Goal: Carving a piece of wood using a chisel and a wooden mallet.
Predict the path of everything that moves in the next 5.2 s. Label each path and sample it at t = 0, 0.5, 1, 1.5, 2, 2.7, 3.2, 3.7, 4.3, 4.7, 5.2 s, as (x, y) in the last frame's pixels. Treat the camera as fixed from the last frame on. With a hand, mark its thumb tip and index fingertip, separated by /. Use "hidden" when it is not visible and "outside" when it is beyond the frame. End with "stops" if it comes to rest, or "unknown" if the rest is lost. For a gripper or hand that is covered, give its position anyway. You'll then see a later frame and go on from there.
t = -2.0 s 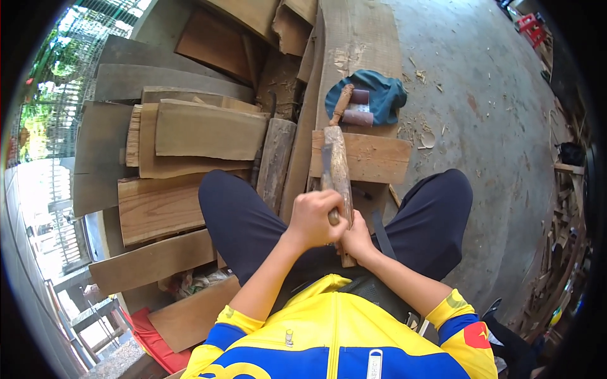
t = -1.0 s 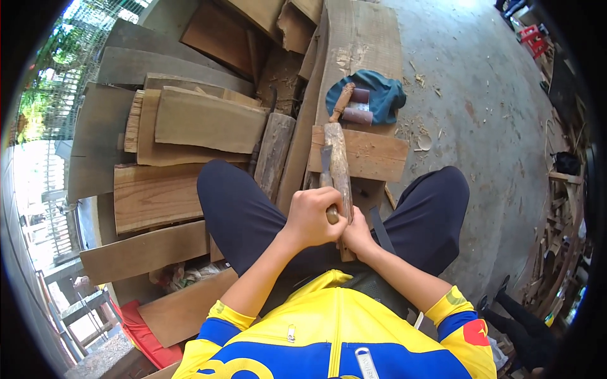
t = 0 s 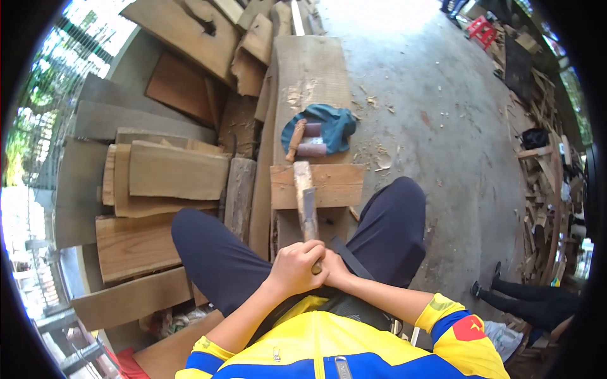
long rough wooden stick (mallet): (307, 217) (310, 233) (314, 236) (315, 240) (310, 237) (310, 236) (308, 237) (308, 237) (303, 237) (308, 239) (309, 237)
left hand: (321, 266)/(319, 257) (320, 258)/(317, 252) (319, 259)/(316, 252) (315, 256)/(311, 247) (318, 259)/(316, 251) (322, 266)/(321, 256) (305, 252)/(298, 238) (302, 238)/(285, 228) (387, 322)/outside (192, 266)/(103, 4) (297, 217)/(284, 205)
right hand: (303, 265)/(311, 256) (314, 268)/(325, 255) (315, 276)/(326, 268) (300, 239)/(316, 236) (303, 227)/(319, 232) (303, 237)/(315, 243) (311, 228)/(322, 234) (323, 243)/(334, 236) (302, 249)/(326, 221) (304, 247)/(331, 221) (308, 245)/(330, 224)

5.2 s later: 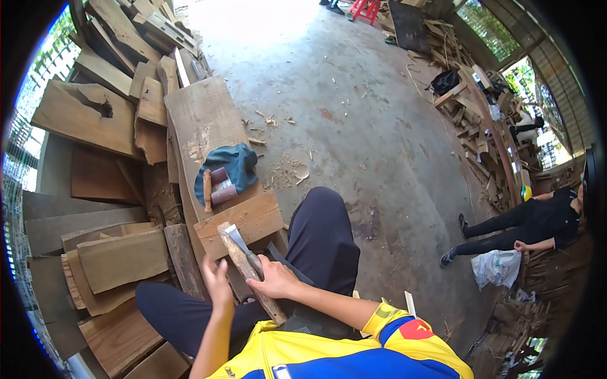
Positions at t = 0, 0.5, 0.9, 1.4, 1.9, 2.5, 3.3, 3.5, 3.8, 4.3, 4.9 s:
wide-bladed chisel with wooden handle: (252, 259) (251, 258) (250, 258) (253, 260) (256, 270) (267, 267) (259, 266) (255, 270) (253, 266) (252, 258) (254, 264)
left hand: (228, 262)/(216, 255) (243, 269)/(253, 268) (248, 271)/(256, 269) (247, 270)/(255, 269) (247, 269)/(252, 267) (265, 268)/(257, 265) unknown
right hand: (251, 281)/(265, 254) (253, 274)/(261, 253) (253, 274)/(260, 252) (261, 274)/(265, 260) (270, 286)/(266, 265) (283, 282)/(274, 260) (272, 280)/(269, 262) (271, 283)/(267, 264) (270, 282)/(266, 265) (262, 277)/(262, 268) (261, 276)/(264, 265)

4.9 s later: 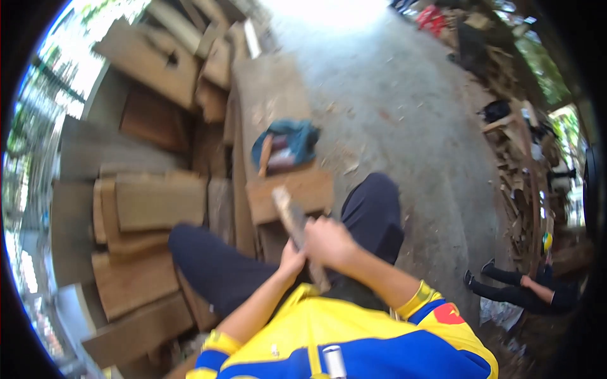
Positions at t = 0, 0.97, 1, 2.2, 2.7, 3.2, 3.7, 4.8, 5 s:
wide-bladed chisel with wooden handle: (307, 229) (311, 224) (311, 222) (278, 180) (283, 188) (278, 203) (287, 214) (280, 196) (281, 213)
right hand: (311, 241)/(316, 233) (322, 237)/(322, 221) (324, 233)/(324, 217) (264, 167)/(272, 170) (273, 177)/(278, 180) (274, 187)/(281, 188) (285, 209)/(294, 206) (280, 192)/(291, 192) (280, 213)/(293, 210)

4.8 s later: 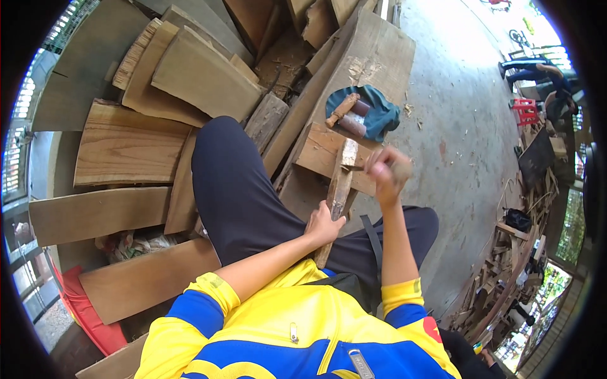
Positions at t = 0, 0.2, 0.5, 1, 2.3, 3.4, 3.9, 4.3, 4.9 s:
wide-bladed chisel with wooden handle: (370, 169) (367, 189) (371, 160) (368, 177) (375, 163) (373, 169) (338, 206) (330, 191) (332, 182)
left hand: (344, 220)/(326, 204) (346, 221)/(327, 206) (346, 220)/(328, 205) (345, 219)/(327, 203) (343, 219)/(326, 212) (345, 203)/(340, 208) (331, 203)/(333, 209) (334, 202)/(319, 198) (332, 188)/(321, 186)
right hand: (376, 167)/(381, 173) (370, 190)/(377, 192) (377, 151)/(382, 159) (371, 173)/(377, 178) (388, 150)/(390, 159) (362, 171)/(370, 172) (321, 240)/(330, 212) (315, 246)/(334, 206) (318, 241)/(345, 201)

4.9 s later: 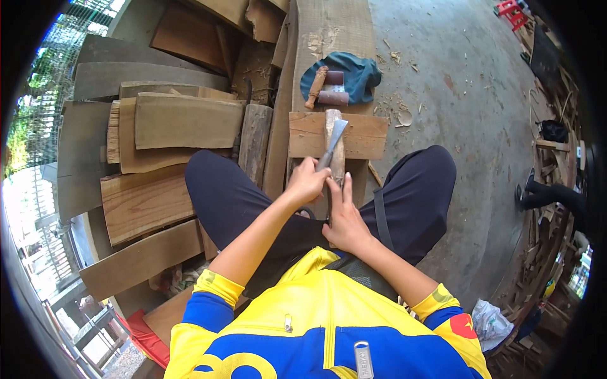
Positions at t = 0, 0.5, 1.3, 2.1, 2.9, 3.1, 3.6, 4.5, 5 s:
wide-bladed chisel with wooden handle: (324, 162) (318, 165) (332, 167) (325, 156) (325, 156) (342, 150) (331, 152) (292, 128) (310, 133)
long rough wooden stick (mallet): (336, 171) (327, 161) (333, 142) (330, 140) (331, 138) (344, 136) (332, 134) stops
left hand: (325, 168)/(317, 169) (318, 185)/(310, 157) (338, 188)/(324, 158) (333, 185)/(318, 148) (337, 179)/(329, 144) (340, 176)/(326, 144) (336, 172)/(321, 141) (300, 128)/(306, 125) (317, 143)/(314, 138)
right hand: (328, 224)/(338, 176) (314, 185)/(335, 171) (313, 180)/(327, 169) (314, 180)/(331, 167) (317, 181)/(331, 167) (318, 180)/(328, 165) (321, 170)/(329, 158) (325, 181)/(343, 164) (324, 181)/(343, 165)

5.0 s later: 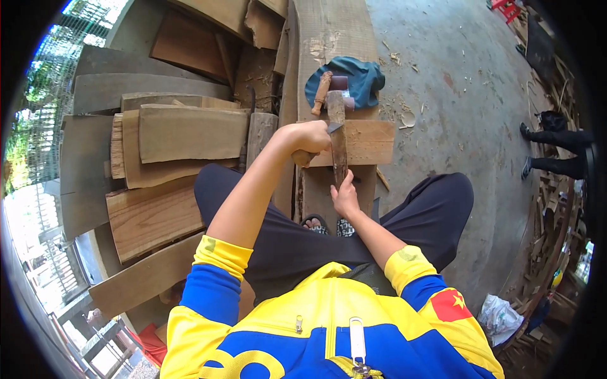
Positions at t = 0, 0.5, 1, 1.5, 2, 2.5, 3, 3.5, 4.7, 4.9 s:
wide-bladed chisel with wooden handle: (318, 140) (318, 153) (322, 162) (287, 153) (314, 142) (316, 137) (318, 136) (320, 137) (326, 138) (327, 138)
long rough wooden stick (mallet): (339, 144) (335, 145) (335, 143) (333, 139) (334, 136) (334, 137) (335, 136) (337, 136) (339, 54) (342, 61)
left hand: (326, 150)/(322, 146) (324, 162)/(323, 154) (321, 174)/(327, 150) (295, 151)/(292, 152) (317, 152)/(304, 149) (322, 143)/(311, 133) (324, 141)/(314, 134) (324, 141)/(315, 133) (332, 143)/(304, 118) (333, 143)/(306, 117)
right hand: (332, 187)/(350, 170) (326, 186)/(345, 169) (325, 185)/(342, 169) (327, 181)/(336, 180) (328, 183)/(334, 183) (330, 184)/(334, 185) (329, 182)/(333, 184) (331, 181)/(336, 181) (341, 75)/(352, 71) (315, 93)/(330, 90)

